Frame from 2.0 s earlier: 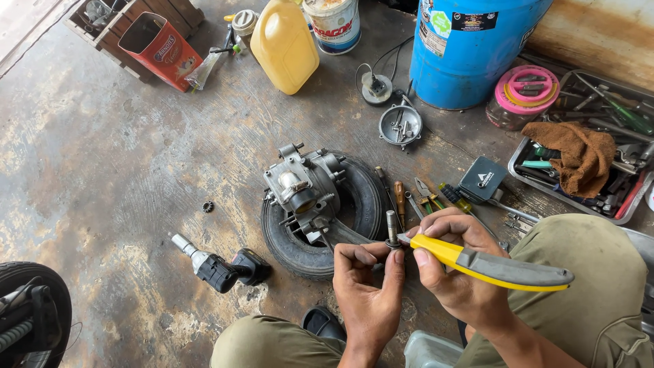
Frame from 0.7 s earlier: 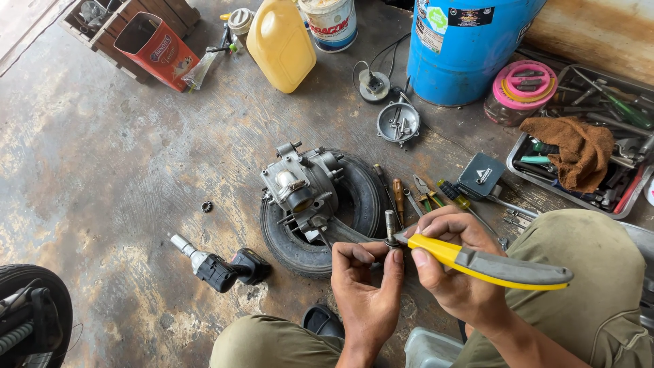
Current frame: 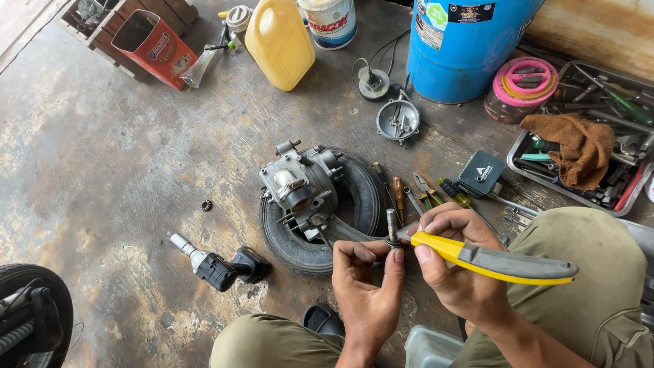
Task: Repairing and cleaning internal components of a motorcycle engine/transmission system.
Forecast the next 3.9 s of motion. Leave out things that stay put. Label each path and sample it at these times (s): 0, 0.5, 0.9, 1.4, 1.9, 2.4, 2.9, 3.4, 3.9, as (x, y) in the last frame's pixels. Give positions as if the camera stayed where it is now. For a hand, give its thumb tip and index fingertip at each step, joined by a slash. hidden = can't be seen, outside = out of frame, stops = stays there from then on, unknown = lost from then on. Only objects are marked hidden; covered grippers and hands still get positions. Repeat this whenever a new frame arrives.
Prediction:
yellow and grey utility knife: (488, 261) (486, 255) (492, 256) (495, 254) (486, 251) (481, 263) (482, 237) (474, 233) (476, 237)
small metal shaft with collar: (392, 229) (395, 230) (395, 230) (395, 231) (390, 229) (384, 227) (378, 227) (383, 228) (395, 233)
left hand: (399, 257)/(371, 258) (401, 257)/(373, 260) (400, 258)/(372, 259) (400, 258)/(371, 260) (396, 256)/(367, 258) (390, 253)/(363, 255) (379, 251)/(358, 226) (380, 254)/(375, 235) (390, 256)/(373, 237)
right hand: (423, 253)/(430, 230) (420, 251)/(427, 230) (424, 250)/(431, 229) (427, 243)/(437, 225) (423, 249)/(428, 230) (431, 221)/(432, 201) (431, 221)/(427, 200) (417, 225)/(405, 227) (416, 233)/(412, 230)

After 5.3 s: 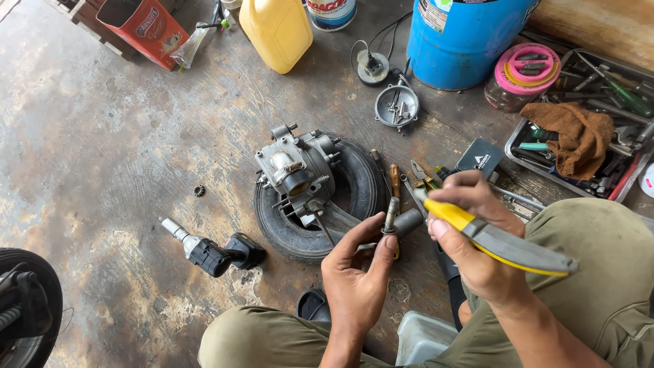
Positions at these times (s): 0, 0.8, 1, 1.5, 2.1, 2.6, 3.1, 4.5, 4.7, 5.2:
yellow and grey utility knife: (493, 241) (468, 202) (472, 196) (463, 205) (467, 204) (464, 206) (464, 212) (485, 220) (488, 219) (489, 236)
left hand: (393, 244)/(382, 219) (394, 246)/(386, 224) (398, 247)/(390, 226) (399, 253)/(388, 233) (396, 253)/(386, 235) (396, 256)/(384, 238) (396, 254)/(382, 235) (399, 256)/(382, 226) (397, 255)/(377, 228) (399, 255)/(377, 231)
right hand: (438, 231)/(432, 204) (431, 226)/(422, 205) (438, 219)/(425, 204) (427, 229)/(424, 205) (427, 230)/(422, 212) (427, 230)/(418, 211) (424, 237)/(414, 216) (429, 235)/(429, 215) (434, 237)/(432, 217) (422, 246)/(428, 222)

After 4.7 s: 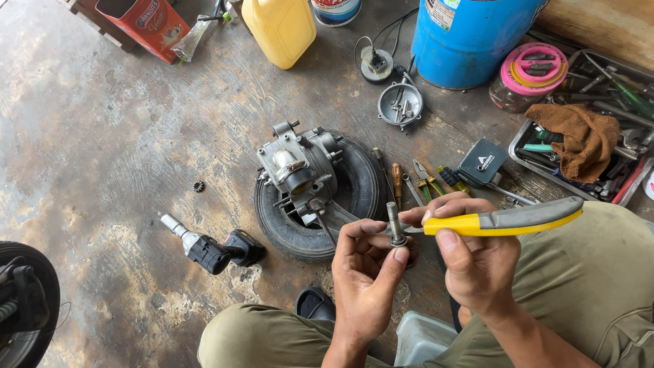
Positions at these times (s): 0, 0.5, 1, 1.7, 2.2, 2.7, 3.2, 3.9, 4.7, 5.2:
yellow and grey utility knife: (498, 220) (499, 238) (502, 235) (507, 236) (506, 237) (503, 235) (504, 236) (505, 235) (511, 230) (468, 231)
right hand: (442, 237)/(440, 217) (429, 246)/(436, 222) (432, 245)/(438, 220) (435, 244)/(444, 219) (433, 242)/(443, 219) (433, 242)/(440, 220) (431, 242)/(441, 221) (434, 242)/(443, 219) (438, 226)/(450, 204) (405, 240)/(427, 191)

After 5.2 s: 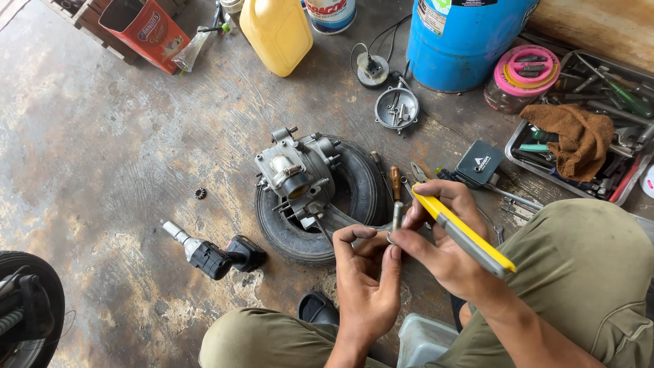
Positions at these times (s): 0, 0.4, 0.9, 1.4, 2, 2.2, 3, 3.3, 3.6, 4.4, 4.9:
yellow and grey utility knife: (460, 229) (473, 215) (441, 238) (437, 238) (479, 224) (469, 229) (508, 245) (470, 299) outside (414, 244) (417, 251)
small metal shaft with collar: (396, 221) (389, 222) (408, 228) (397, 228) (387, 221) (385, 218) (395, 235) (394, 236) (379, 228) (414, 221) (404, 225)
left hand: (396, 253)/(374, 235) (386, 249)/(368, 233) (394, 250)/(391, 233) (377, 250)/(376, 235) (376, 243)/(374, 212) (378, 243)/(381, 220) (399, 260)/(392, 238) (397, 263)/(386, 242) (384, 254)/(375, 234) (412, 243)/(407, 227) (400, 243)/(398, 232)
right hand: (399, 240)/(419, 191) (433, 203)/(428, 180) (399, 241)/(400, 233) (398, 254)/(396, 224) (441, 210)/(431, 181) (424, 218)/(422, 187) (457, 234)/(456, 210) (416, 275)/(432, 260) outside (406, 267)/(418, 258) (412, 274)/(423, 262)

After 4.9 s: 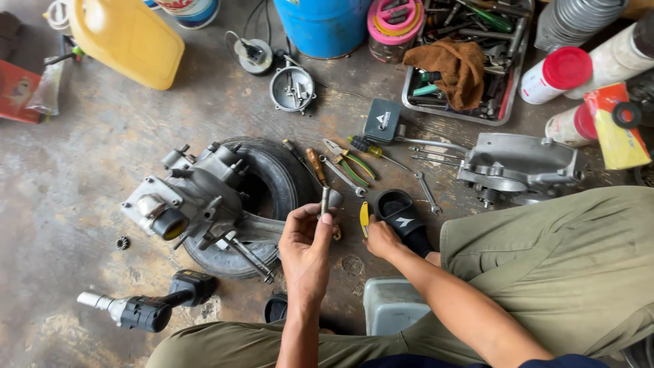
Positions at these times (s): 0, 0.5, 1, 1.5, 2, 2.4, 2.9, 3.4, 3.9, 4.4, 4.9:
yellow and grey utility knife: (365, 218) (364, 243) stops
small metal shaft with collar: (325, 201) (317, 202) (332, 187) (426, 74) (428, 78) (358, 109) (347, 164) (347, 159) (340, 170) (349, 174) (345, 184)
brown cloth rag: (453, 70) (453, 70) (453, 70) (448, 74) (429, 87) (355, 113) (296, 186) (293, 185) (305, 186) (307, 190) (308, 185)
left hand: (326, 220)/(322, 210) (321, 219)/(321, 200) (345, 197)/(340, 182) (399, 115)/(398, 102) (396, 120)/(390, 111) (319, 116)/(363, 105) (315, 193)/(291, 158) (284, 183)/(281, 160) (290, 184)/(290, 158) (269, 183)/(292, 160) (276, 195)/(291, 178)
right hand: (368, 240)/(374, 226) (332, 240)/(329, 220) (339, 207)/(347, 207) (428, 79)/(437, 88) (432, 85)/(439, 83) (369, 124)/(381, 122) (361, 169)/(375, 164) (369, 163)/(355, 158) (364, 172)/(348, 174) (367, 177)/(359, 169) (357, 188)/(351, 174)

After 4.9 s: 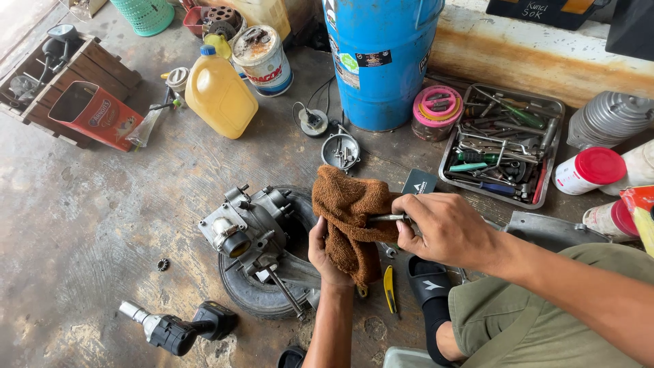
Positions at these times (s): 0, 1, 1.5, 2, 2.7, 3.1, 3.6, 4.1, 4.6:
small metal shaft with collar: (389, 218) (387, 217) (393, 195) (394, 197) (433, 162) (400, 195) (387, 205) (394, 206) (406, 226)
brown cloth rag: (350, 217) (348, 219) (351, 215) (363, 221) (370, 194) (361, 201) (358, 211) (349, 218) (372, 223)
left hand: (318, 222)/(333, 210) (336, 240)/(332, 203) (327, 232)/(332, 211) (339, 235)/(352, 210) (327, 208)/(338, 201) (360, 207)/(354, 196) (369, 211)/(368, 219) (326, 222)/(359, 234) (396, 237)/(382, 247)
right hand: (400, 223)/(396, 211) (394, 226)/(388, 218) (412, 182)/(392, 192) (389, 205)/(400, 199) (415, 171)/(427, 171) (395, 215)/(405, 193) (400, 211)/(392, 201) (408, 211)/(403, 203) (422, 228)/(399, 216)

